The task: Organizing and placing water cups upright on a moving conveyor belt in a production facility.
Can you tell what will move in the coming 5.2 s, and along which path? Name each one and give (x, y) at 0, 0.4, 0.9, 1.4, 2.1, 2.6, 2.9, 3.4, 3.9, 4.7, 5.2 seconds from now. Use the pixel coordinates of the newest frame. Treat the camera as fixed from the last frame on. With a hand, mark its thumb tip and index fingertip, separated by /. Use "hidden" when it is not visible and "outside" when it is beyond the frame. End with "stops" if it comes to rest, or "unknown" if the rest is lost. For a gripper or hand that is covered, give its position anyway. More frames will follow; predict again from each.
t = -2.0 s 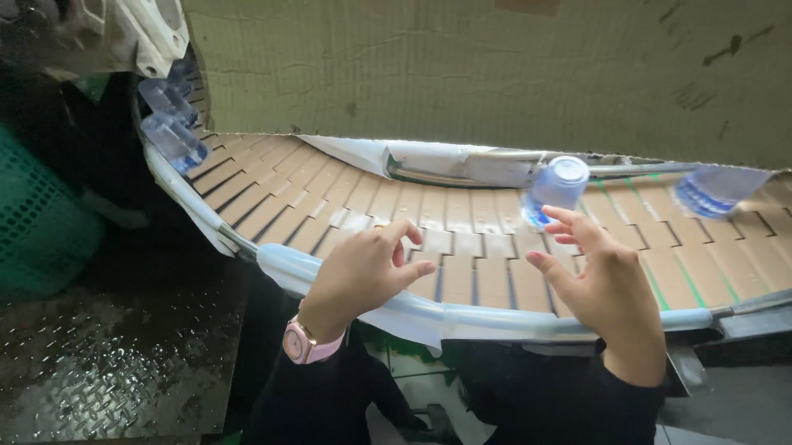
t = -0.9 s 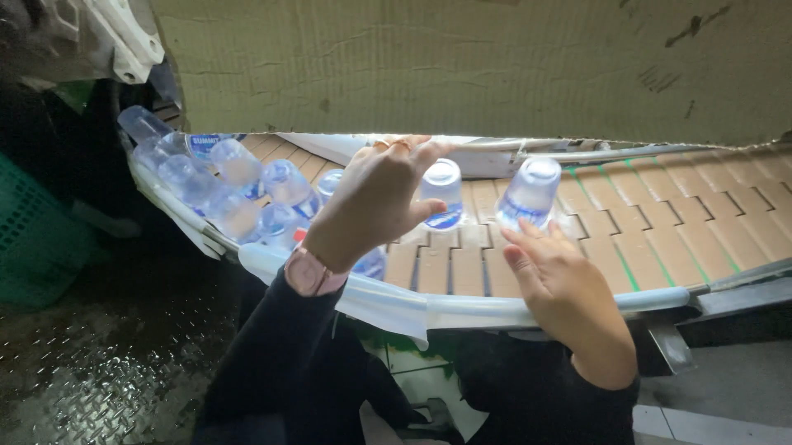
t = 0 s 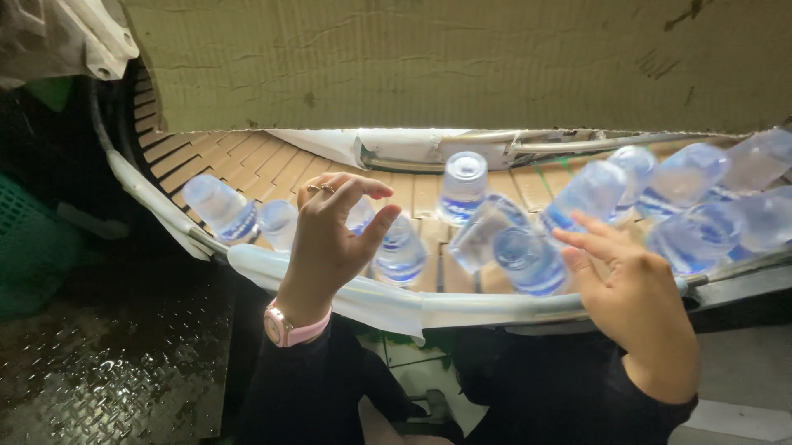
clear water cup with blue lid: hidden (320, 221) (409, 250) (427, 234) (504, 178) (504, 178) hidden hidden hidden hidden hidden
clear water cup with blue lid: hidden hidden hidden hidden hidden (391, 269) (473, 181) (607, 166) hidden hidden hidden
clear water cup with blue lid: hidden hidden hidden hidden hidden hidden hidden (241, 232) (444, 258) (482, 178) (482, 178)
clear water cup with blue lid: hidden hidden hidden hidden hidden hidden hidden hidden (259, 233) (379, 180) (521, 177)
left hand: (397, 210)/(384, 201) (424, 268)/(384, 264) (433, 268)/(425, 220) (445, 247)/(425, 228) (410, 238)/(435, 170) (436, 252)/(419, 228) (493, 187)/(465, 155) (354, 228)/(347, 179) (430, 267)/(432, 214) (366, 200)/(373, 131) (331, 225)/(319, 156)
right hand: (568, 255)/(557, 236) (539, 267)/(586, 196) (495, 248)/(506, 195) (485, 259)/(483, 222) (501, 235)/(507, 201) (496, 246)/(472, 209) (633, 193)/(606, 152) (527, 292)/(530, 230) (651, 230)/(642, 202) (542, 255)/(543, 175) (531, 212)/(550, 179)

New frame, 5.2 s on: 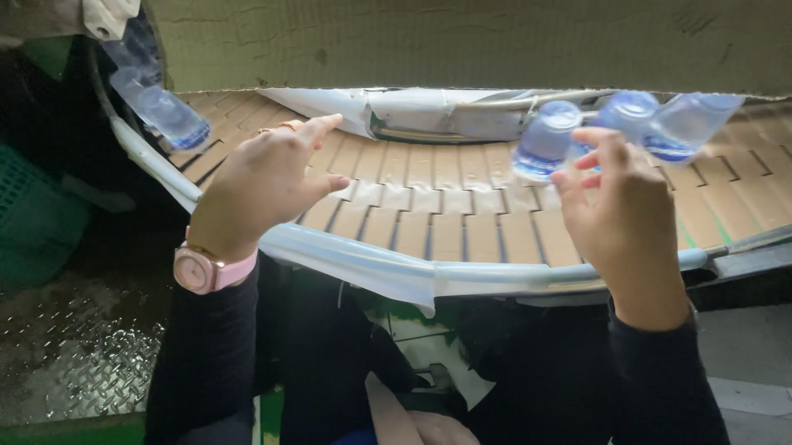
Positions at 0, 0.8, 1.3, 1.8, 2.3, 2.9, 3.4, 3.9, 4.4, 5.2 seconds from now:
clear water cup with blue lid: (173, 119) (443, 179) (650, 134) hidden hidden hidden hidden hidden hidden hidden
clear water cup with blue lid: hidden (365, 218) (573, 142) (573, 142) hidden hidden hidden hidden hidden hidden
clear water cup with blue lid: hidden hidden hidden hidden (362, 204) (412, 178) (500, 143) (500, 143) (500, 143) hidden
clear water cup with blue lid: hidden hidden hidden hidden (489, 228) (479, 227) (463, 225) (442, 195) (530, 142) hidden
clear water cup with blue lid: hidden hidden hidden hidden (564, 232) (573, 189) (537, 204) (515, 187) (620, 140) hidden
left hand: (348, 188)/(335, 116) (383, 214)/(400, 180) (546, 182)/(558, 126) (415, 229)/(403, 165) (491, 237)/(491, 194) (406, 192)/(409, 147) (476, 236)/(452, 204) (411, 191)/(439, 173) (415, 191)/(422, 123) (411, 199)/(413, 140)
right hand: (556, 177)/(578, 142) (451, 198)/(442, 144) (620, 178)/(619, 126) (496, 264)/(497, 164) (602, 193)/(604, 189) (518, 213)/(510, 183) (493, 247)/(478, 180) (533, 219)/(531, 177) (548, 261)/(500, 182) (624, 204)/(623, 146)

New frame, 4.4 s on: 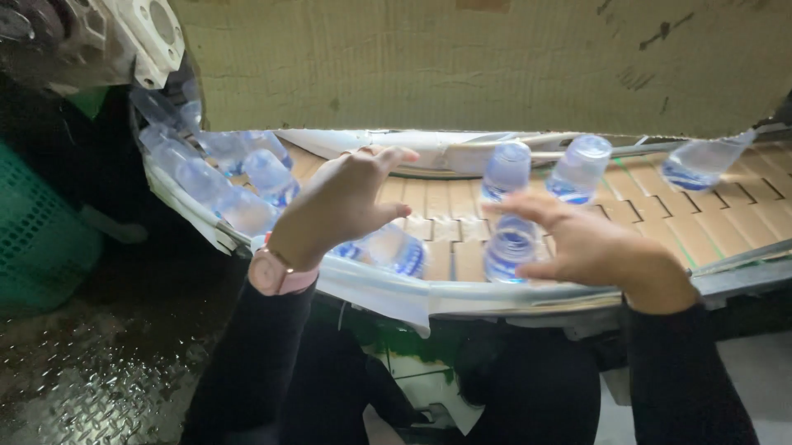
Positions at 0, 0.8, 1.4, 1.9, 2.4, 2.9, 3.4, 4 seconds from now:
clear water cup with blue lid: hidden hidden (376, 250) (391, 202) (495, 172) (495, 172) hidden hidden
clear water cup with blue lid: hidden hidden (427, 252) (562, 240) (391, 187) (533, 172) (533, 172) hidden
clear water cup with blue lid: hidden hidden hidden hidden hidden hidden (292, 218) (607, 163)
left hand: (407, 212)/(413, 156) (403, 219)/(405, 170) (435, 259)/(420, 210) (404, 202)/(402, 167) (391, 191)/(400, 142) (419, 249)/(405, 251) (381, 253)/(372, 209) (567, 207)/(586, 138)
right hand: (525, 275)/(482, 208) (582, 222)/(578, 175) (536, 222)/(516, 152) (540, 262)/(554, 212) (524, 212)/(523, 189) (515, 222)/(518, 185) (474, 272)/(455, 202) (621, 180)/(624, 138)

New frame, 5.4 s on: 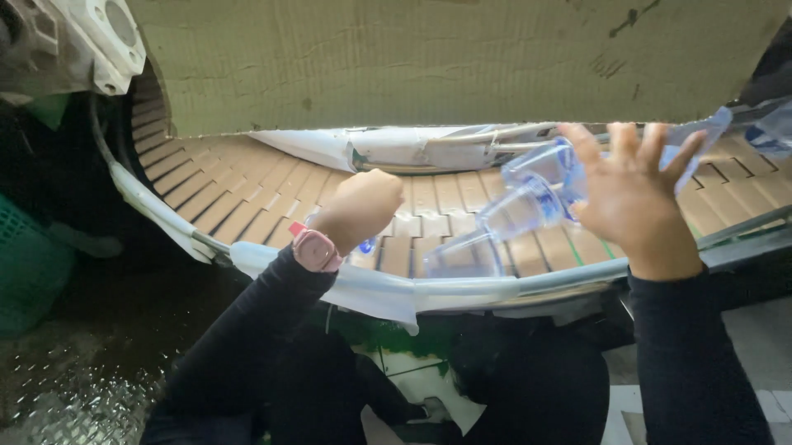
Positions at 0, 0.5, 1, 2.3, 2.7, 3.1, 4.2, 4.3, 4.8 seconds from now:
clear water cup with blue lid: (364, 235) (462, 187) hidden hidden hidden hidden hidden hidden hidden
clear water cup with blue lid: hidden (358, 234) (393, 214) hidden hidden hidden hidden hidden hidden
clear water cup with blue lid: (465, 257) (465, 257) (539, 175) hidden hidden hidden hidden hidden hidden
clear water cup with blue lid: hidden hidden hidden hidden hidden hidden (382, 219) (385, 220) (403, 207)
clear water cup with blue lid: hidden hidden hidden hidden hidden hidden (567, 218) (560, 213) (494, 215)
left hand: (392, 196)/(382, 218) (374, 254)/(360, 209) (402, 235)/(430, 212) (360, 255)/(377, 214) (392, 247)/(395, 200) (427, 257)/(437, 224) (390, 247)/(400, 196) (394, 249)/(404, 187) (380, 195)/(407, 172)
right hand: (581, 204)/(566, 125) (511, 213)/(523, 174) (570, 165)/(560, 159) (730, 172)/(728, 164) (613, 221)/(597, 210) (683, 163)/(736, 144) (545, 243)/(572, 177) (556, 238)/(564, 184) (512, 229)/(498, 192)

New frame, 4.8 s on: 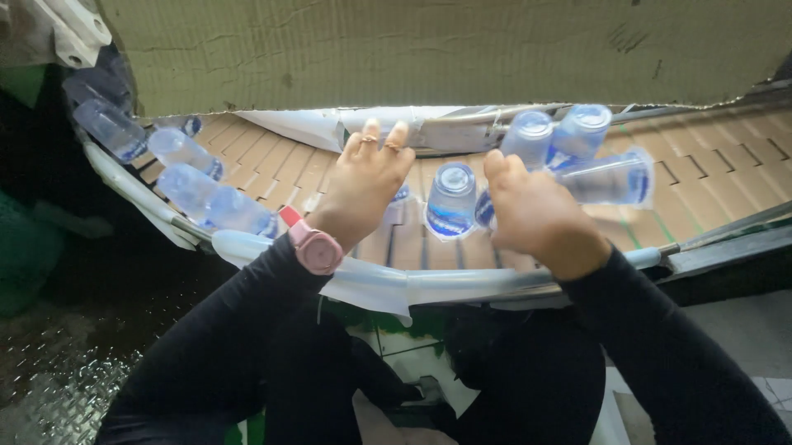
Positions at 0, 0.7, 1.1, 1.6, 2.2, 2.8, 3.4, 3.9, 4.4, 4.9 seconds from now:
clear water cup with blue lid: (490, 208) (635, 163) hidden hidden hidden hidden hidden hidden hidden hidden
clear water cup with blue lid: hidden hidden (184, 190) (184, 190) (465, 200) (505, 135) (505, 135) hidden hidden hidden
clear water cup with blue lid: hidden hidden hidden hidden (246, 151) (430, 189) (442, 159) (442, 159) hidden hidden
clear water cup with blue lid: hidden hidden hidden hidden (223, 123) (364, 173) (350, 169) (517, 150) (517, 150) hidden
left hand: (369, 185)/(398, 160) (367, 207)/(354, 169) (360, 193)/(341, 171) (388, 232)/(362, 180) (373, 222)/(364, 179) (350, 230)/(337, 172) (338, 174)/(350, 129) (365, 223)/(360, 145) (340, 226)/(333, 149) (316, 220)/(306, 148)
right hand: (508, 223)/(495, 183) (630, 158)/(646, 112) (525, 239)/(499, 218) (700, 161)/(747, 138) (479, 230)/(489, 197) (448, 163)/(448, 153) (479, 134)/(479, 119) (565, 175)/(549, 127) (465, 270)/(453, 185) (565, 260)/(567, 173)

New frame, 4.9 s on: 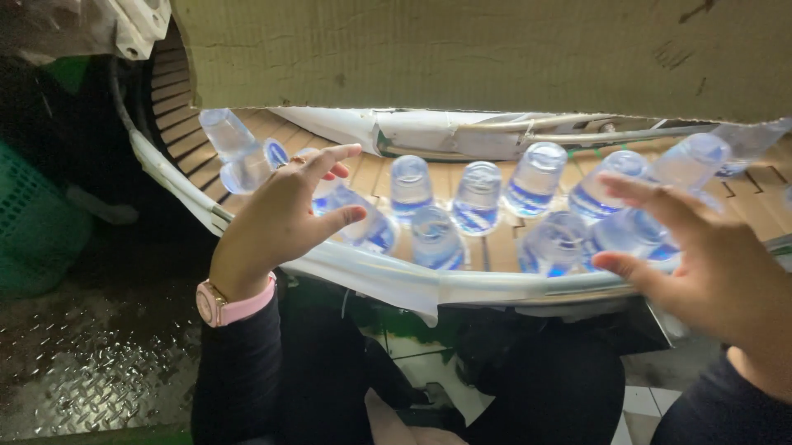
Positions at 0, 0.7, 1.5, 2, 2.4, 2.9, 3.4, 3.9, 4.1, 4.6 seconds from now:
clear water cup with blue lid: hidden (427, 201) (526, 162) (526, 162) hidden hidden hidden hidden hidden hidden
clear water cup with blue lid: hidden (513, 205) (570, 185) (770, 162) hidden hidden hidden hidden hidden hidden
clear water cup with blue lid: hidden hidden (420, 243) (469, 190) (600, 156) (600, 156) hidden hidden hidden hidden
clear water cup with blue lid: hidden hidden hidden hidden (357, 219) (556, 172) (727, 148) hidden hidden hidden
clear water cup with blue lid: hidden hidden hidden hidden (275, 212) (479, 188) (641, 155) hidden hidden hidden
clear water cup with blue lid: hidden hidden hidden hidden hidden hidden hidden (423, 233) (431, 231) (409, 185)
clear water cup with blue lid: hidden hidden hidden hidden hidden hidden hidden (511, 249) (528, 235) (503, 226)
left hand: (362, 216)/(355, 148) (400, 193)/(427, 198) (441, 218)/(448, 181) (429, 200)/(423, 152) (390, 296)/(396, 256) (485, 162)/(493, 165) (429, 211)/(422, 173) (437, 243)/(422, 218) (429, 233)/(421, 203) (403, 205)/(404, 157)
right hand: (603, 268)/(606, 183) (608, 198)/(597, 140) (555, 190)/(562, 139) (459, 188)/(445, 157) (460, 242)/(454, 204) (562, 182)/(549, 128) (540, 261)/(536, 207) (591, 245)/(588, 225) (586, 228)/(556, 196) (494, 268)/(494, 207)

